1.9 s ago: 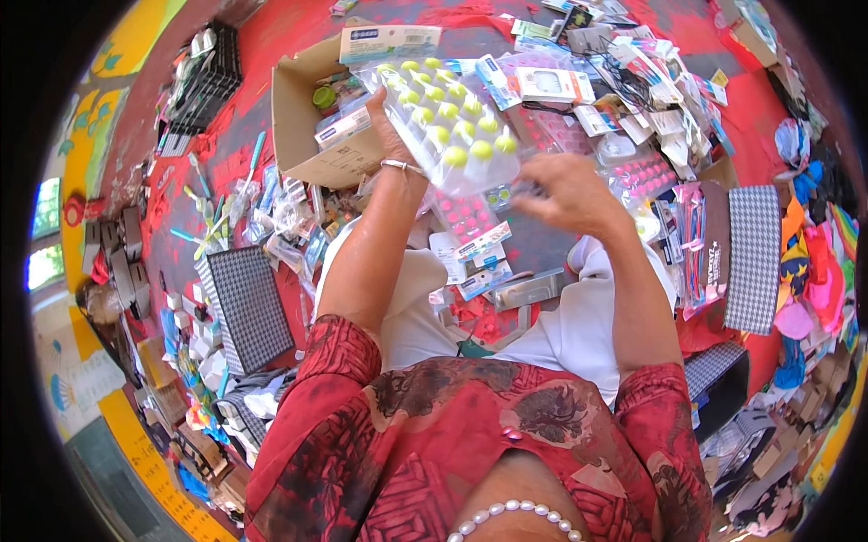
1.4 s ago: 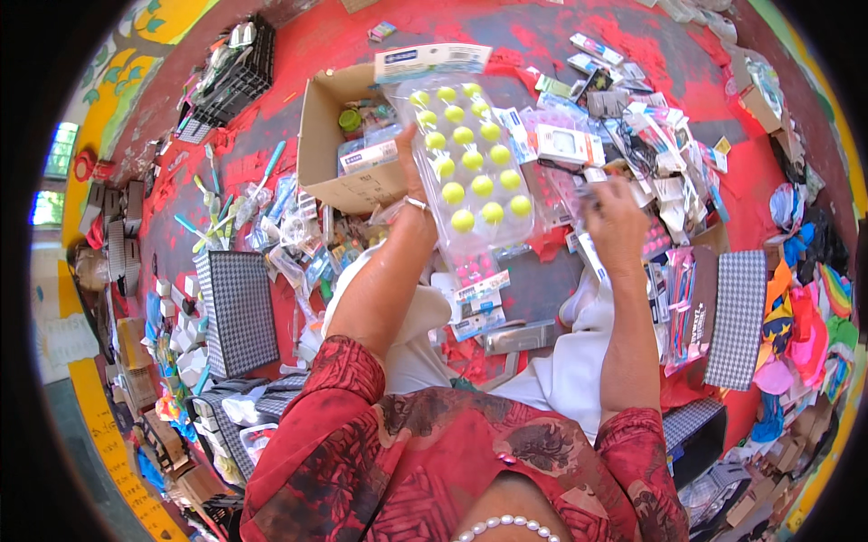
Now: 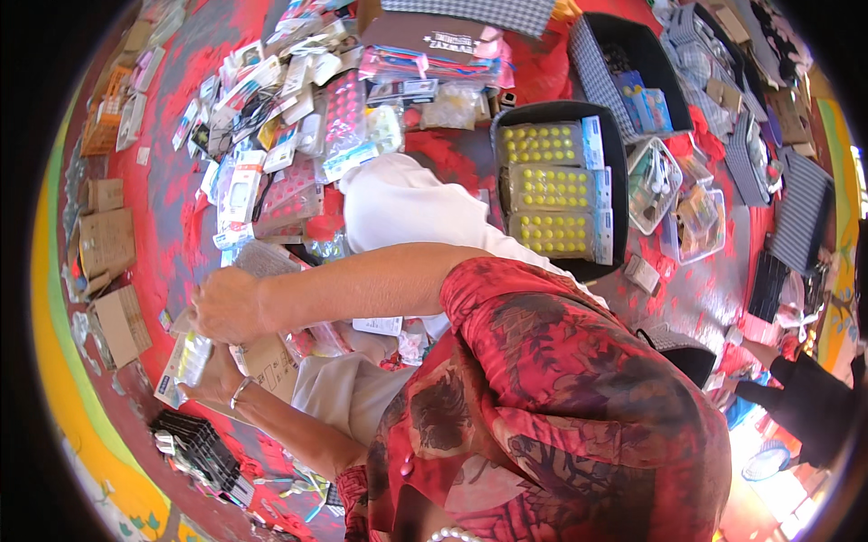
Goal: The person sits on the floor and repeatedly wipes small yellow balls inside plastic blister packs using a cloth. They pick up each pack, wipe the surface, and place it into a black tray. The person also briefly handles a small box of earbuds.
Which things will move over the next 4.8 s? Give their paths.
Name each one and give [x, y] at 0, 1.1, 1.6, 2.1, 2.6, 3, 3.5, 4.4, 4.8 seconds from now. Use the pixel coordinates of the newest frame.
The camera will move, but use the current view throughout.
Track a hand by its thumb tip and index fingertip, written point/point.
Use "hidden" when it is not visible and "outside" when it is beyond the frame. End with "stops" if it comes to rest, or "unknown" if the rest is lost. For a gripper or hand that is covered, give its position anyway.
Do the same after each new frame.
clear blister pack of yellow balls: [193, 359] [531, 120] [540, 153] [537, 151] [534, 148] [537, 150] [544, 145] hidden hidden
gray wiping cloth: [264, 262] [537, 201] [528, 195] [542, 192] [576, 176] [570, 195] hidden hidden [400, 109]
left hand: [179, 380]/[178, 332] [529, 152]/[523, 53] [325, 209]/[302, 180] [280, 235]/[268, 219] [264, 241]/[261, 229] [255, 248]/[253, 238] [229, 304]/[229, 294] [221, 335]/[219, 329] [217, 325]/[215, 314]
right hand: [219, 331]/[207, 312] [552, 147]/[536, 146] [547, 166]/[546, 176] [566, 167]/[552, 177] [586, 164]/[579, 161] [588, 172]/[592, 178] [575, 164]/[577, 152] [409, 112]/[419, 111] [373, 105]/[382, 99]

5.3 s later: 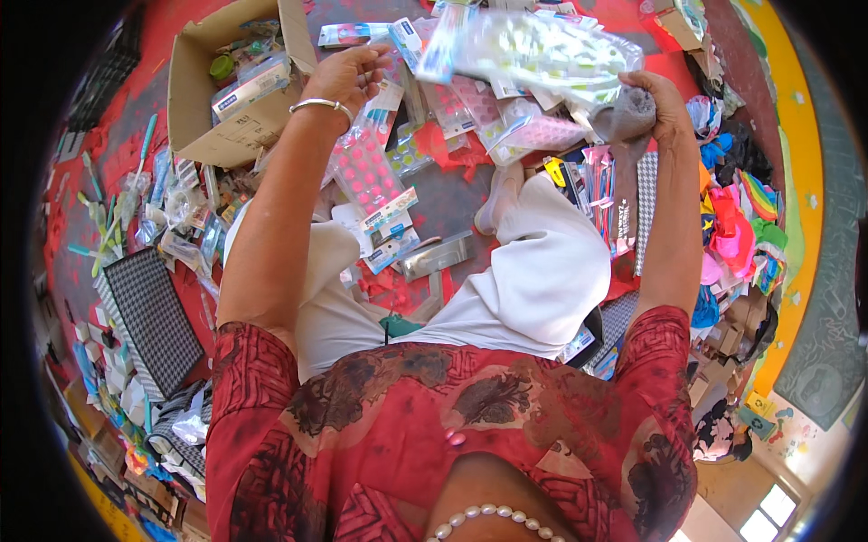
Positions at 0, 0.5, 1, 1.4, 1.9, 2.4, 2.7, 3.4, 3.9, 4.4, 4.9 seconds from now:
clear blister pack of yellow balls: [540, 54] [385, 36] [414, 40] [466, 122] [467, 107] [447, 75] [459, 96] [442, 28] [465, 132] [418, 112] [398, 93]
gray wiping cloth: [627, 119] [599, 100] [544, 68] [494, 19] [592, 55] [557, 78] [557, 88] [474, 75] [566, 72] [409, 91] [464, 64]
left hand: [376, 51]/[386, 49] [321, 13]/[389, 3] [394, 62]/[412, 32] [451, 144]/[473, 100] [445, 136]/[465, 86] [413, 123]/[442, 69] [414, 145]/[444, 102] [477, 108]/[440, 17] [456, 119]/[466, 73] [364, 30]/[397, 31] [325, 28]/[347, 25]
right hand: [621, 72]/[617, 74] [426, 111]/[422, 81] [546, 42]/[567, 27] [529, 41]/[533, 16] [615, 43]/[603, 35] [589, 51]/[561, 50] [584, 37]/[563, 27] [442, 62]/[464, 53] [572, 32]/[577, 35] [428, 124]/[421, 102] [460, 88]/[462, 72]

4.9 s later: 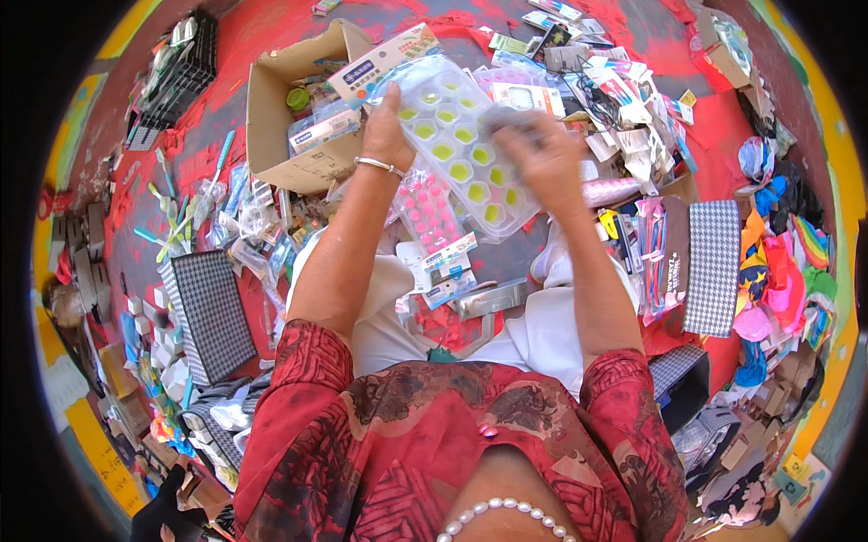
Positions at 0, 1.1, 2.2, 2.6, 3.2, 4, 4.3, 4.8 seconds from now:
clear blister pack of yellow balls: [457, 146] [485, 184] [509, 132] [482, 131] [481, 146] [474, 144] [464, 165] [701, 296]
gray wiping cloth: [507, 127] [497, 112] [545, 168] [534, 187] [583, 116] [542, 183] [495, 197] [687, 377]
left hand: [389, 83]/[409, 80] [438, 92]/[469, 97] [475, 112]/[453, 86] [472, 119]/[484, 104] [461, 125]/[474, 112] [438, 147]/[462, 113] [401, 126]/[429, 99] [407, 70]/[426, 61]
right hand: [504, 151]/[507, 135] [478, 115]/[480, 102] [507, 129]/[523, 132] [516, 134]/[521, 134] [581, 91]/[593, 99] [525, 131]/[527, 135] [482, 152]/[499, 145] [720, 384]/[719, 370]

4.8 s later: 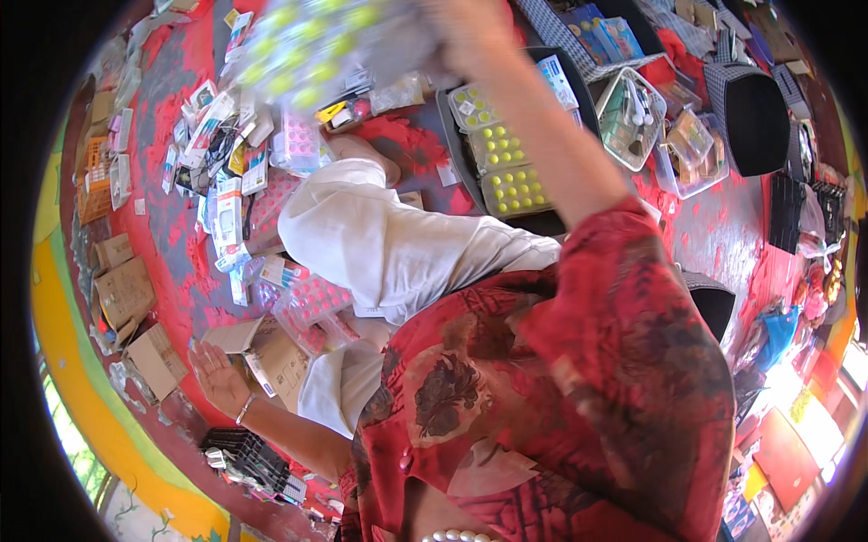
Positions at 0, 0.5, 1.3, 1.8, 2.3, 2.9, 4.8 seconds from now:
clear blister pack of yellow balls: [319, 43] [520, 146] [516, 150] [517, 146] [527, 164] [515, 141] [515, 141]
gray wiping cloth: [407, 47] [532, 185] [526, 186] [533, 188] [545, 178] [514, 195] [453, 25]
left hand: [195, 368]/[192, 348] [220, 335]/[219, 317] [254, 331]/[259, 316] [262, 332]/[267, 318] [264, 343]/[266, 323] [271, 338]/[273, 323] [253, 358]/[252, 351]
right hand: outside [541, 148]/[542, 157] [539, 155]/[547, 169] [543, 154]/[543, 164] [555, 138]/[550, 144] [505, 198]/[500, 189] [447, 4]/[430, 16]

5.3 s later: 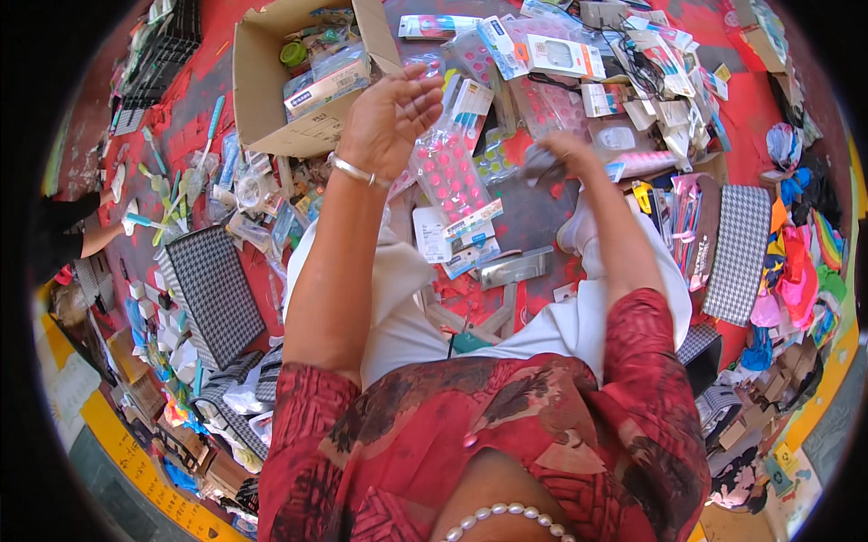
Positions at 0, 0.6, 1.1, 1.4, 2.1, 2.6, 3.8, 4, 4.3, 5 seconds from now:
clear blister pack of yellow balls: [494, 159] [494, 159] [498, 174] [508, 174] [551, 108] [535, 121] [593, 171] [622, 179] [608, 188] [613, 191]
gray wiping cloth: [542, 164] hidden hidden hidden [576, 174] [625, 113] [643, 123] [644, 133] [632, 143] [643, 68]
left hand: [412, 82]/[418, 69] [402, 91]/[414, 79] [395, 90]/[408, 80] [398, 86]/[413, 72] [475, 90]/[468, 78] [493, 88]/[520, 93] [545, 156]/[539, 110] [556, 171]/[562, 119] [513, 99]/[520, 79] [467, 53]/[519, 55]
right hand: [539, 145]/[541, 147] [496, 144]/[495, 128] [495, 151]/[498, 154] [530, 156]/[535, 157] [602, 108]/[588, 101] [661, 74]/[644, 67] [664, 69]/[648, 63] [634, 71]/[626, 56] [610, 80]/[601, 68] [660, 66]/[659, 72]

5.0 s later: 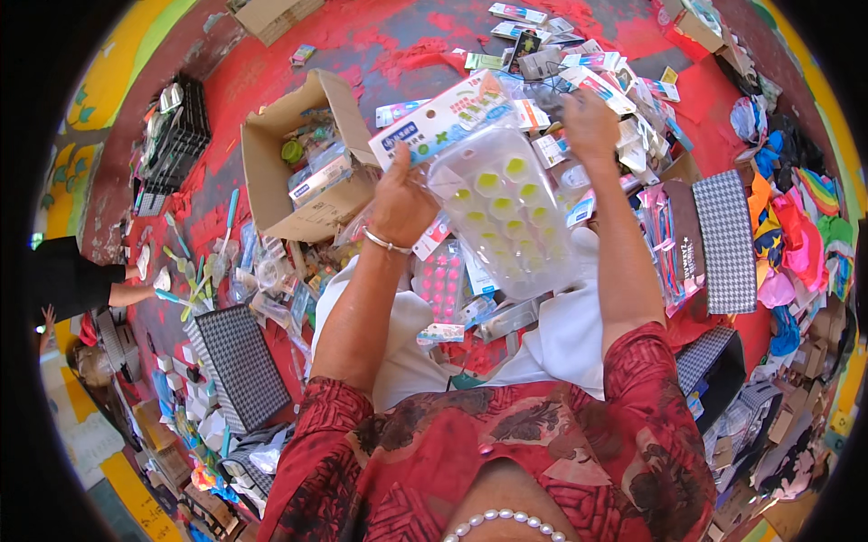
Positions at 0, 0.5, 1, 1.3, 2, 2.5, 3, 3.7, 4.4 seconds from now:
clear blister pack of yellow balls: [498, 206] [491, 203] [485, 205] [424, 154] [413, 154] [431, 120] [411, 163] [479, 152] [458, 184]
gray wiping cloth: [553, 103] [511, 107] [457, 115] [434, 214] [537, 167] [524, 174] [478, 178] [397, 191] [485, 97]
left hand: [401, 140]/[442, 130] [393, 140]/[438, 127] [432, 149]/[461, 149] [380, 141]/[410, 134] [359, 138]/[378, 128] [356, 132]/[397, 123] [354, 144]/[419, 116] [419, 150]/[471, 138] [395, 153]/[455, 139]
right hand: [565, 95]/[570, 101] [490, 141]/[489, 143] [466, 133]/[471, 115] [451, 242]/[461, 228] [526, 172]/[546, 173] [496, 177]/[500, 143] [460, 226]/[447, 188] [415, 223]/[407, 210] [497, 114]/[496, 108]

